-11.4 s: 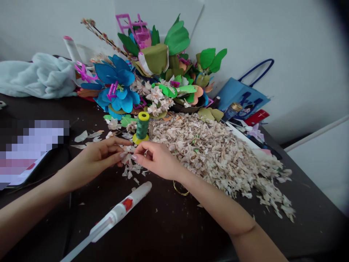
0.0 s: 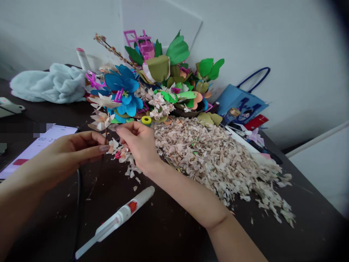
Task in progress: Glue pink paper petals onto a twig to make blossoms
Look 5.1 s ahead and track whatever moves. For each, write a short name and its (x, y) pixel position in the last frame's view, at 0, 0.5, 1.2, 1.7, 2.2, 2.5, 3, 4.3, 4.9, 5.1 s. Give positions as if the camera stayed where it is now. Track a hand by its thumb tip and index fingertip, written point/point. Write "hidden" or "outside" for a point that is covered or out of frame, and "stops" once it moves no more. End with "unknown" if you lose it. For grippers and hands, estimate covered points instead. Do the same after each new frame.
thin twig with pale pink blossoms: (105, 135) (107, 136) (105, 136) (106, 137) (107, 137) (104, 136) (105, 136) (108, 139) (114, 142) (114, 142)
left hand: (110, 150)/(107, 146) (111, 149)/(108, 147) (110, 151)/(107, 147) (110, 152)/(110, 148) (109, 154)/(107, 151) (109, 149)/(106, 151) (108, 147)/(107, 149) (106, 144)/(102, 149) (104, 141)/(106, 140) (111, 145)/(112, 142)
right hand: (114, 127)/(119, 133) (111, 127)/(116, 134) (120, 123)/(117, 134) (111, 133)/(115, 134) (112, 135)/(115, 136) (126, 131)/(126, 128) (108, 142)/(105, 140) (179, 163)/(174, 165) (181, 165)/(178, 165) (183, 162)/(183, 166)

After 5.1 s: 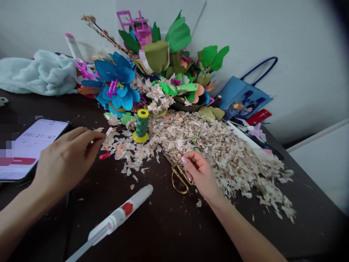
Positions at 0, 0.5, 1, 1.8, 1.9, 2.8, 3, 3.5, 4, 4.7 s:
pale pink paper petal: hidden hidden hidden hidden hidden (135, 145) (132, 150) (131, 164) (131, 158) (130, 164)
left hand: (103, 141)/(105, 138) (120, 155)/(120, 152) unknown
right hand: (184, 159)/(183, 163) (187, 158)/(184, 166) (186, 159)/(183, 167) (169, 160)/(166, 162) (156, 154)/(153, 155) (139, 145)/(140, 147) (135, 152)/(136, 154) (133, 162)/(136, 164) (131, 160)/(134, 160) (126, 167)/(133, 165)

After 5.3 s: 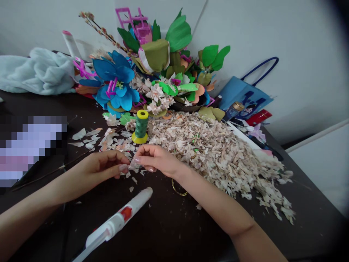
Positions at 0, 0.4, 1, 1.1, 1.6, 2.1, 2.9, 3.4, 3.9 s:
pale pink paper petal: (134, 164) (137, 160) (134, 159) (134, 159) (134, 159) (134, 160) (132, 165) (131, 160) (130, 157)
left hand: (126, 168)/(129, 166) (129, 163)/(130, 162) (129, 166)/(132, 166) (128, 166)/(131, 166) (130, 162)/(129, 171) (130, 166)/(128, 170) (131, 169)/(130, 173) (126, 165)/(124, 168) (126, 161)/(129, 151)
right hand: (133, 161)/(138, 162) (137, 159)/(143, 159) (136, 161)/(142, 160) (136, 161)/(142, 160) (135, 159)/(141, 160) (135, 159)/(141, 161) (130, 169)/(136, 166) (132, 164)/(136, 164) (135, 161)/(129, 155)

